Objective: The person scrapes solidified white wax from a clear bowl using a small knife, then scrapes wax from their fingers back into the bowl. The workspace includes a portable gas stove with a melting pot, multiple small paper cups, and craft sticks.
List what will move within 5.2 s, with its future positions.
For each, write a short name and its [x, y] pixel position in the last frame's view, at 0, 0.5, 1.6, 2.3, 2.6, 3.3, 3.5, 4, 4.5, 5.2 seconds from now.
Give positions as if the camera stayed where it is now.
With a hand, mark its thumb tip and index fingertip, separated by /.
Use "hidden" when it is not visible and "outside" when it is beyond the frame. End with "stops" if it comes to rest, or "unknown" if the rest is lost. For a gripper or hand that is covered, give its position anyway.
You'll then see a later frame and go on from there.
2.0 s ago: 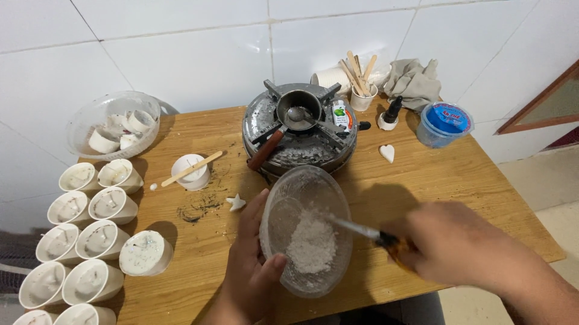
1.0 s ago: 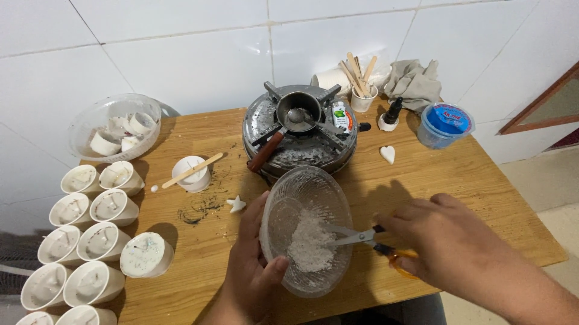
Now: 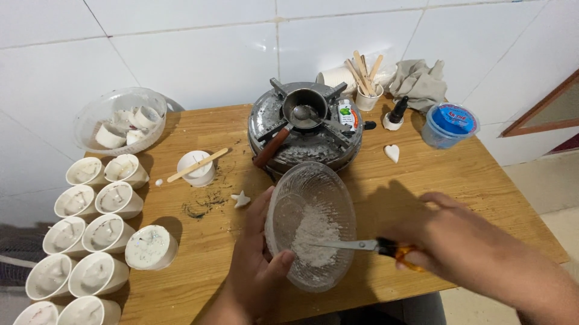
orange-handled scissors: [375, 246] [372, 245] [361, 247] [367, 240] [368, 241] [380, 237] [378, 244] [367, 235] [378, 240] [394, 233]
left hand: [290, 254]/[275, 190] [290, 251]/[274, 189] [268, 218]/[283, 178] [271, 224]/[285, 179] [272, 223]/[284, 178] [275, 221]/[287, 179] [274, 220]/[286, 178] [274, 217]/[287, 178] [276, 217]/[288, 178] [270, 207]/[270, 228]
right hand: [401, 258]/[398, 257] [402, 265]/[378, 233] [387, 273]/[381, 257] [393, 267]/[373, 233] [400, 257]/[393, 252] [415, 251]/[411, 249] [398, 251]/[399, 251] [399, 249]/[384, 239] [411, 256]/[399, 245] [429, 255]/[396, 217]

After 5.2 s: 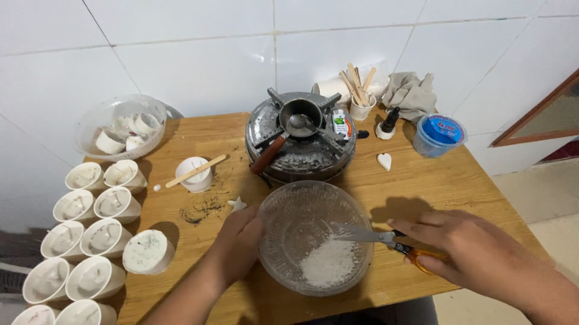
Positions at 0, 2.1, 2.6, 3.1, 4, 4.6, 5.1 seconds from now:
orange-handled scissors: [389, 239] hidden [386, 256] [376, 254] [358, 250] [344, 260] [345, 265]
left hand: [268, 213]/[267, 234] [309, 208]/[269, 199] [296, 206]/[273, 206] [310, 265]/[280, 234] [307, 261]/[272, 236] [293, 262]/[264, 228] [299, 220]/[256, 192]

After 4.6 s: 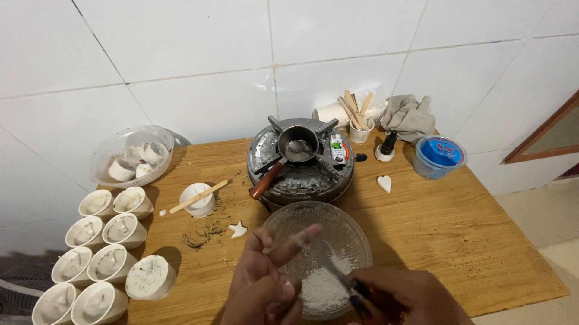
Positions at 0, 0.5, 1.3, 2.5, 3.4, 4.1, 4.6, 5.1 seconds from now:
orange-handled scissors: [350, 287] [352, 292] [349, 288] [367, 261] [369, 260] [364, 256] [367, 258] [346, 209]
white wax star: [238, 229] [238, 229] [238, 229] [238, 229] [238, 229] [238, 229] [244, 214] [249, 199]
left hand: [296, 290]/[268, 255] [303, 246]/[260, 219] [295, 245]/[231, 193] [344, 324]/[328, 289] [222, 240]/[254, 242] [215, 256]/[247, 254] [229, 247]/[242, 236] [232, 239]/[230, 217]
right hand: [354, 322]/[348, 274] outside/[343, 298] outside/[343, 298] [382, 296]/[381, 248] [380, 292]/[376, 247] [369, 283]/[367, 248] [372, 295]/[362, 257] [373, 217]/[341, 219]

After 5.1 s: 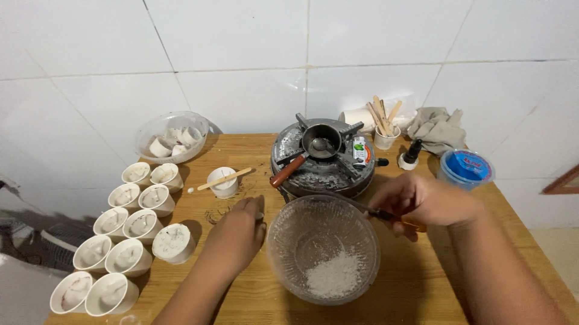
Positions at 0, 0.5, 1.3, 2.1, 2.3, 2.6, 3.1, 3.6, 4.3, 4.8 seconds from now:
orange-handled scissors: [373, 212] [377, 196] [375, 201] [360, 203] [360, 206] [363, 208] [365, 209] stops
white wax star: [285, 186] [293, 173] [315, 189] [322, 192] [323, 194] [322, 197] [318, 194] [316, 192] [319, 198] [320, 198]
left hand: [261, 225]/[261, 205] [297, 189]/[285, 144] [318, 202]/[317, 184] [328, 207]/[309, 177] [328, 208]/[312, 178] [331, 211]/[310, 175] [325, 204]/[304, 175] [322, 203]/[300, 175] [327, 206]/[310, 179] [328, 207]/[306, 180]
right hand: [399, 223]/[367, 221] [388, 221]/[368, 202] [360, 214]/[366, 190] [362, 217]/[367, 193] [363, 218]/[364, 192] [366, 217]/[365, 192] [373, 215]/[367, 198] [376, 215]/[369, 198] [375, 220]/[370, 202] [375, 222]/[368, 203]

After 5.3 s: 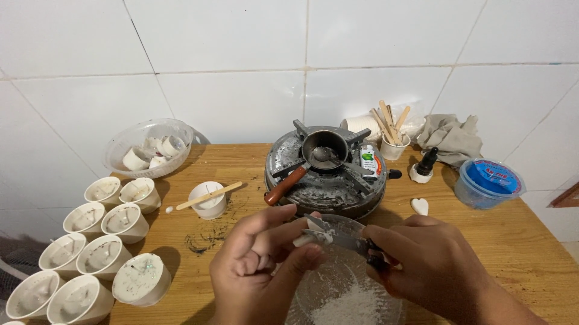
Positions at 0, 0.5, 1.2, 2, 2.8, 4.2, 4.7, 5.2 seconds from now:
left hand: [317, 246]/[292, 213] [310, 245]/[280, 208] [310, 246]/[277, 207] [313, 247]/[283, 207] [308, 244]/[281, 207] [309, 242]/[281, 204] [309, 244]/[280, 205] [311, 244]/[284, 208]
right hand: [372, 258]/[363, 236] [372, 256]/[364, 236] [370, 264]/[361, 237] [369, 261]/[360, 239] [370, 259]/[360, 242] [364, 263]/[359, 246] [370, 264]/[366, 249] [367, 264]/[361, 246]

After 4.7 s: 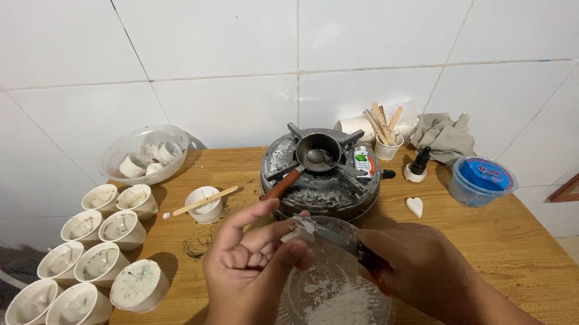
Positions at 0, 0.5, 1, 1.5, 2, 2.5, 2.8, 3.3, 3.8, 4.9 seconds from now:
orange-handled scissors: [355, 248] [354, 250] [357, 244] [365, 237] [354, 249] stops
white wax star: [298, 233] [300, 235] [298, 231] [291, 222] [306, 235] [304, 238] [303, 235] [299, 238] stops
left hand: [302, 244]/[273, 206] [305, 244]/[277, 209] [298, 241]/[274, 201] [285, 228]/[271, 190] [305, 243]/[287, 206] [307, 245]/[292, 213] [304, 242]/[288, 209] [304, 237]/[288, 201] stops
right hand: [366, 262]/[362, 248] [362, 263]/[356, 245] [366, 255]/[358, 241] [363, 247]/[363, 226] [351, 262]/[350, 244] [357, 266]/[351, 251] [364, 264]/[354, 250] [358, 265]/[364, 263] [351, 269]/[356, 263] [374, 271]/[374, 271]

